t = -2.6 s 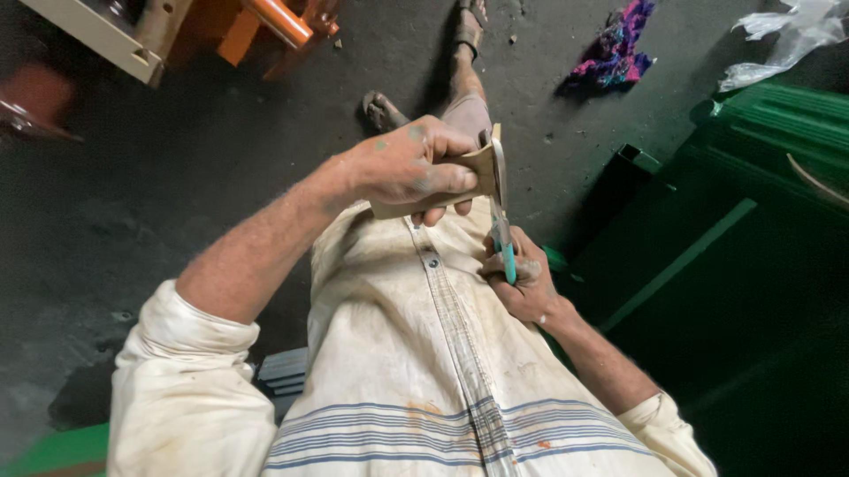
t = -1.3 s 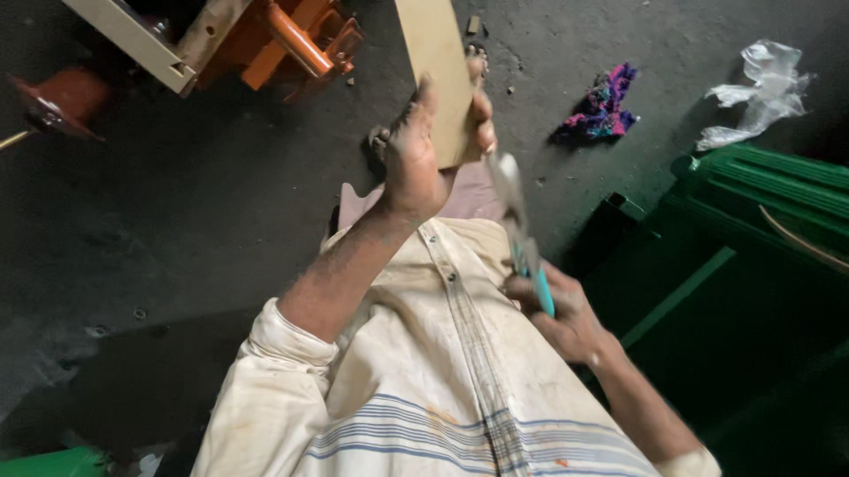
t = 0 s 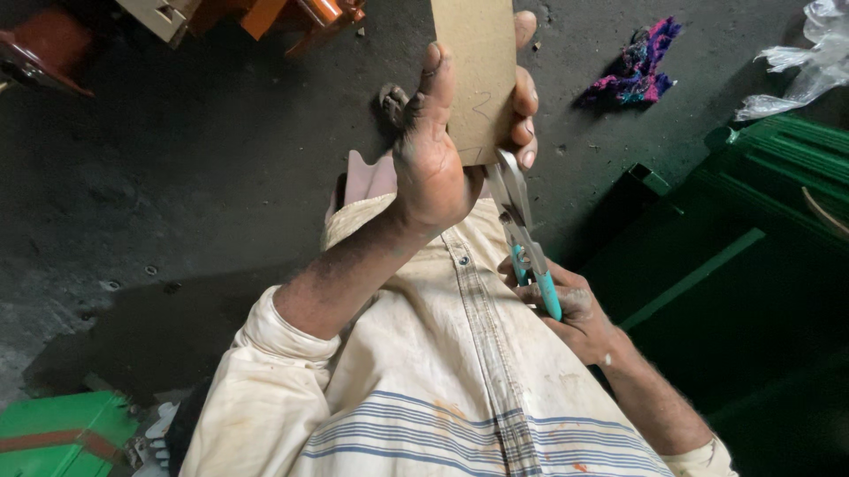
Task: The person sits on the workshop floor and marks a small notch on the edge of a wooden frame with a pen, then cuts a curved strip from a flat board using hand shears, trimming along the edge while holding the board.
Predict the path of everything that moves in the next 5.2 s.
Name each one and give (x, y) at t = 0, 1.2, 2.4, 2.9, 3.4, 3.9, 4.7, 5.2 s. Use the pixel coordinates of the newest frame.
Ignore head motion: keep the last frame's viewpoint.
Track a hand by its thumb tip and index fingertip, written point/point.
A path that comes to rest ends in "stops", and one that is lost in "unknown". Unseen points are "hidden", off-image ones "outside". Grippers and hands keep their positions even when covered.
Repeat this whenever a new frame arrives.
tan flexible gasket strip: (475, 66) (443, 23) outside outside outside (384, 51) (407, 59) (407, 66)
teal-handled metal shears: (524, 238) (508, 226) (521, 213) (521, 209) (512, 194) (532, 187) (535, 177) (532, 177)
left hand: (428, 58)/(520, 33) (410, 58)/(499, 36) (430, 73)/outside (439, 62)/outside (432, 43)/outside (479, 68)/(481, 35) (508, 64)/(507, 45) (507, 85)/(511, 55)
right hand: (526, 319)/(509, 295) (510, 292)/(502, 286) (504, 309)/(493, 291) (506, 299)/(505, 289) (493, 277)/(497, 268) (517, 278)/(499, 246) (509, 288)/(489, 271) (506, 287)/(486, 261)

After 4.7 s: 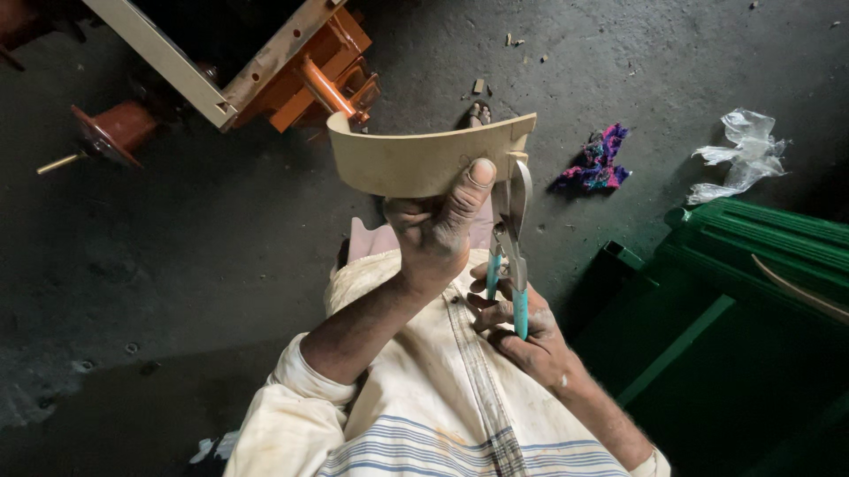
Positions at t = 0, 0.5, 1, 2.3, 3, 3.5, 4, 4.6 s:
tan flexible gasket strip: (418, 164) (417, 169) (413, 173) (492, 113) (510, 129) (507, 128) (507, 128) (491, 154)
teal-handled metal shears: (512, 246) (511, 247) (508, 247) (513, 275) (494, 265) (488, 263) stops
left hand: (483, 168)/(483, 157) (484, 180)/(486, 162) (483, 181)/(485, 168) (455, 136)/(499, 106) (453, 133)/(515, 127) (451, 136)/(507, 147) (455, 150)/(494, 104) (407, 229)/(496, 118)
right hand: (498, 339)/(480, 325) (495, 339)/(477, 317) (495, 340)/(478, 322) (531, 342)/(512, 340) (509, 348)/(489, 337) (504, 348)/(488, 342) (504, 347)/(492, 339) (506, 340)/(491, 333)

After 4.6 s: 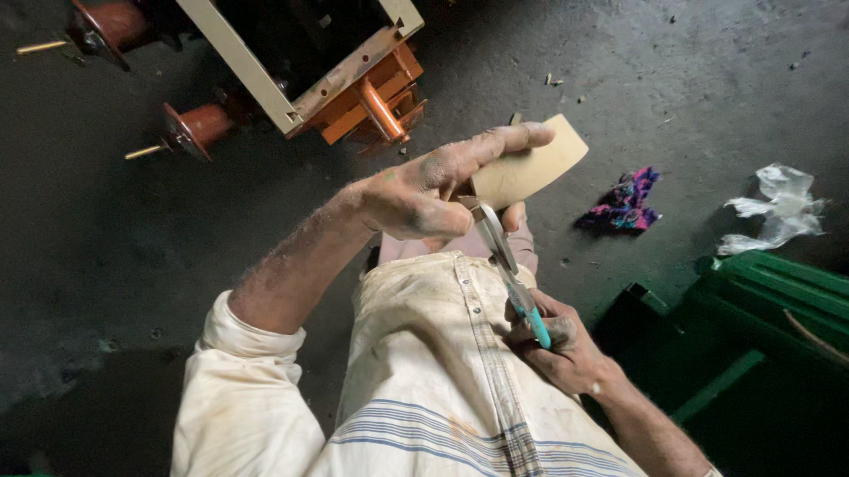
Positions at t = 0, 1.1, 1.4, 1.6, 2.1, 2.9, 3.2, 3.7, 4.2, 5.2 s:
tan flexible gasket strip: (533, 164) (524, 181) (490, 150) (474, 141) (499, 187) (513, 205) (503, 208) (496, 218) (489, 228) (527, 212)
teal-handled metal shears: (511, 273) (607, 157) (529, 199) (541, 224) (544, 268) (541, 280) (538, 279) (540, 268) (544, 265) (621, 176)
left hand: (451, 225)/(540, 134) (501, 182)/(479, 86) (495, 110)/(501, 96) (466, 156)/(474, 126) (503, 193)/(502, 208) (515, 218)/(509, 231) (514, 223)/(513, 235) (516, 222)/(512, 235) (512, 232)/(513, 243) (516, 164)/(514, 136)
right hand: (528, 352)/(514, 343) (524, 249)/(522, 236) (507, 268)/(499, 255) (530, 293)/(515, 271) (538, 347)/(519, 334) (530, 360)/(504, 340) (528, 342)/(512, 335) (535, 349)/(512, 330) (536, 327)/(528, 318) (558, 223)/(553, 228)

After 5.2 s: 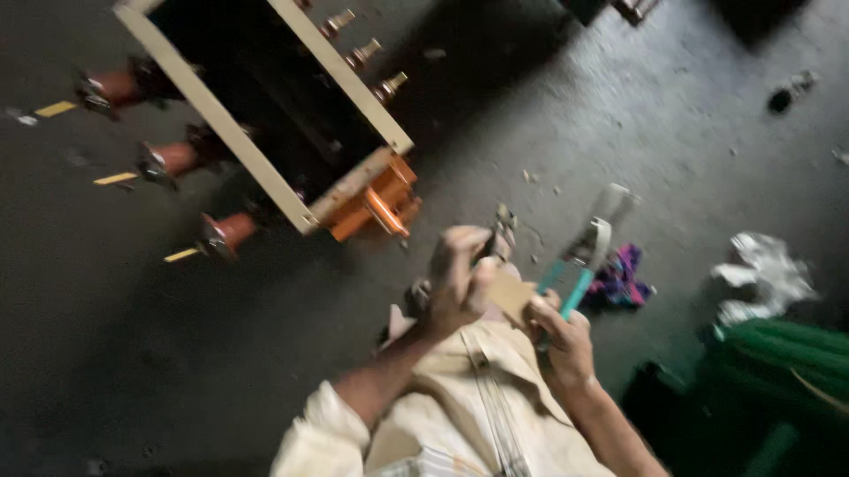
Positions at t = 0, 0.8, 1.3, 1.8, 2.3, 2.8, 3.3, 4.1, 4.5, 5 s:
tan flexible gasket strip: (508, 291) (470, 270) (457, 253) (403, 273) (420, 230) (428, 205) (443, 212) stops
teal-handled metal shears: (584, 258) (528, 306) (516, 307) (495, 320) (502, 298) (555, 331) (516, 347) stops
left hand: (488, 255)/(486, 235) (511, 278)/(507, 278) (506, 277)/(500, 281) (489, 314)/(489, 304) (476, 268)/(478, 266) (408, 205)/(454, 186) (405, 216)/(468, 196) (407, 219)/(465, 196) (416, 221)/(471, 200) (419, 223)/(469, 201)
right hand: (540, 301)/(537, 305) (550, 390)/(512, 368) (530, 300)/(525, 272) (506, 316)/(505, 299) (529, 393)/(518, 389) (578, 429)/(545, 398) (543, 426)/(523, 415) (545, 427)/(520, 414) (540, 426)/(517, 411) (545, 418)/(519, 406)

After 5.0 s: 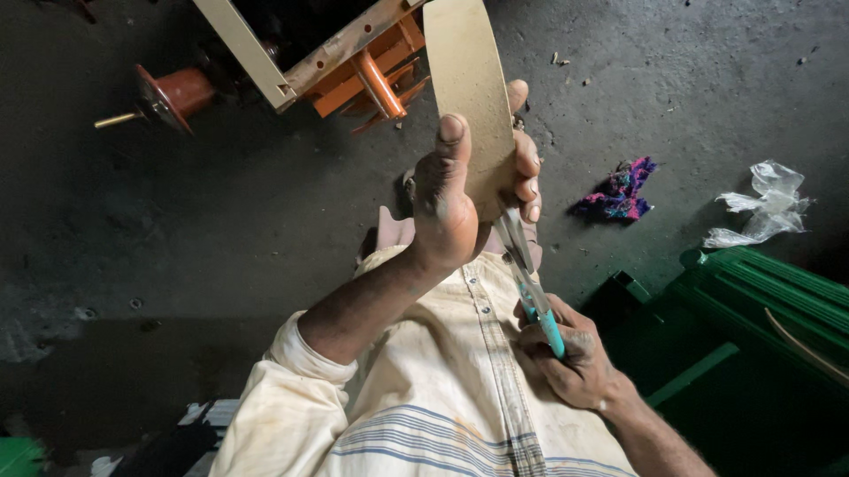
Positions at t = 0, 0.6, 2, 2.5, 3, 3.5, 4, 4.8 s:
tan flexible gasket strip: (471, 103) (471, 101) (451, 76) (455, 84) (455, 88) (431, 152) (436, 173) (445, 174)
teal-handled metal shears: (528, 281) (530, 278) (533, 266) (531, 266) (530, 270) (559, 258) (553, 251) (550, 253)
left hand: (442, 121)/(517, 91) (426, 124)/(518, 78) (447, 149)/(512, 47) (459, 155)/(514, 62) (477, 159)/(522, 74) (535, 164)/(522, 104) (550, 179)/(534, 152) (541, 186)/(534, 182)
right hand: (544, 357)/(518, 341) (548, 362)/(521, 344) (531, 364)/(509, 343) (532, 360)/(517, 342) (523, 348)/(518, 340) (544, 356)/(528, 346) (532, 344)/(517, 324) (525, 342)/(509, 327)

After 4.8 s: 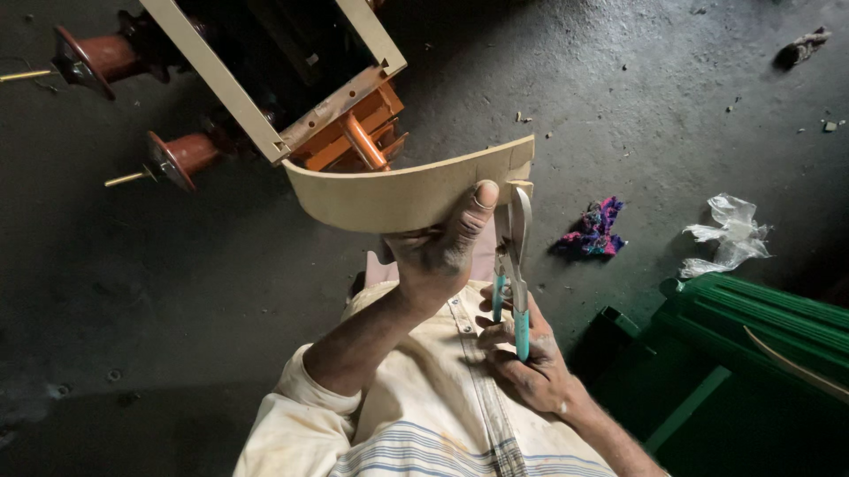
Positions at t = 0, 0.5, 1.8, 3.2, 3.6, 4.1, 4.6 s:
tan flexible gasket strip: (405, 197) (402, 200) (463, 112) (539, 170) (530, 177) (513, 196) (513, 189)
teal-handled metal shears: (513, 272) (512, 272) (555, 273) (504, 295) stops
left hand: (485, 200)/(481, 199) (486, 199)/(483, 194) (493, 171)/(490, 166) (491, 169)/(541, 166) (473, 238)/(549, 141) (433, 256)/(526, 170) (430, 251)/(526, 159)
right hand: (499, 358)/(483, 344) (497, 356)/(484, 345) (535, 368)/(527, 352) (524, 378)/(504, 378) (524, 380)/(502, 371) (522, 384)/(493, 371) (522, 377)/(499, 374)

